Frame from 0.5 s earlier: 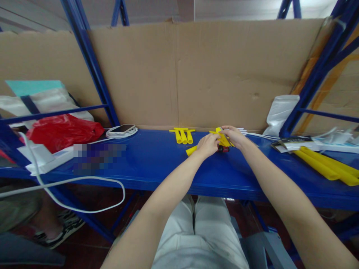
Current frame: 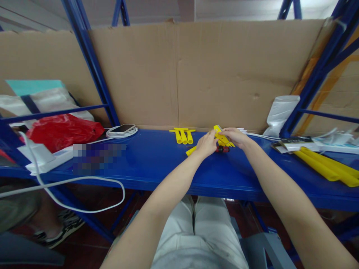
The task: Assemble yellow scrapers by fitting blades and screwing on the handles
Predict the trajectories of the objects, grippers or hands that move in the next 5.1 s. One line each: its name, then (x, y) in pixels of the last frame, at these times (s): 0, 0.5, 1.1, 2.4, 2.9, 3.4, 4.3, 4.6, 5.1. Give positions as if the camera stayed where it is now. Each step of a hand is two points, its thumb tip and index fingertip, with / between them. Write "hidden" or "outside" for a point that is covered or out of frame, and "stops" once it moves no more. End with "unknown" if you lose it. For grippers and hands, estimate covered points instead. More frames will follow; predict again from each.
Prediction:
yellow scraper: (217, 135) (216, 137) (216, 138) (217, 139) (217, 139) (217, 139) (212, 134) stops

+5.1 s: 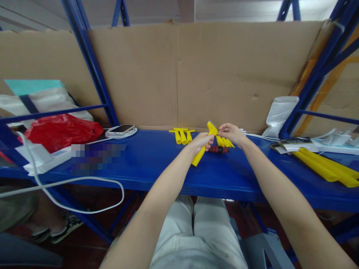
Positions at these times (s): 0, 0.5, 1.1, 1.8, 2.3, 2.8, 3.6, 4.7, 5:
yellow scraper: (210, 134) (210, 133) (211, 133) (211, 134) (210, 134) (207, 136) (202, 137) stops
red and black screwdriver: (213, 149) (213, 149) (213, 149) (213, 149) (213, 149) (213, 149) (217, 150) (230, 129) (233, 127)
right hand: (217, 134)/(219, 130) (217, 134)/(221, 129) (221, 134)/(220, 128) (219, 135)/(219, 130) (217, 134)/(217, 131) (213, 141)/(219, 145) (218, 153)/(222, 152) (235, 116)/(238, 120) (244, 112)/(245, 117)

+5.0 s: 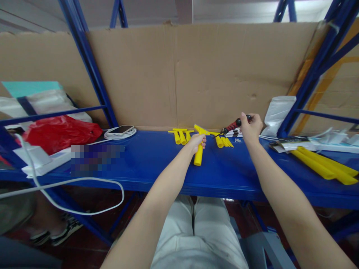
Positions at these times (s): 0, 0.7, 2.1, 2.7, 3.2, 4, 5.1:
right hand: (242, 112)/(244, 117) (249, 108)/(249, 116) (251, 109)/(251, 117) (250, 108)/(251, 115) (249, 108)/(249, 112) (247, 110)/(248, 111) (246, 112)/(244, 110)

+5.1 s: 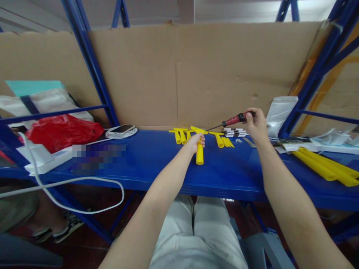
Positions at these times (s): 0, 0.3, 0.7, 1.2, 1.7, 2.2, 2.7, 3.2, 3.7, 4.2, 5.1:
red and black screwdriver: (232, 121) (231, 121) (230, 122) (224, 125) stops
right hand: (247, 113)/(245, 110) (247, 113)/(244, 110) (244, 115)/(242, 111) (235, 119)/(236, 115) (239, 112)/(237, 120) (238, 113)/(241, 120) (241, 111)/(238, 118) (240, 111)/(242, 120) (240, 112)/(237, 116) (238, 112)/(241, 121) (240, 112)/(243, 121)

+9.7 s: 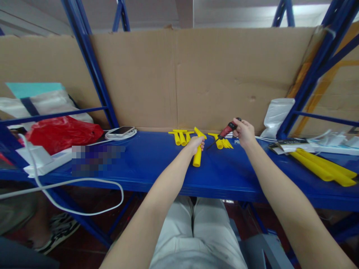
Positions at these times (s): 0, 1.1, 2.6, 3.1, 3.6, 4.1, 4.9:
yellow scraper: (199, 140) (200, 140) (209, 142) (216, 141) (216, 140) (213, 136) (211, 133)
red and black screwdriver: (226, 132) (210, 150) (215, 149) stops
left hand: (205, 139)/(203, 139) (205, 139)/(204, 139) (210, 145)/(215, 136) (211, 147)/(220, 140) (211, 147)/(219, 139) (209, 144)/(216, 135) (207, 140)/(213, 130)
right hand: (232, 117)/(238, 124) (216, 153)/(221, 151) (241, 147)/(234, 142) (237, 144)/(235, 144) (233, 141)/(232, 143) (219, 137)/(220, 138) (218, 134)/(219, 137)

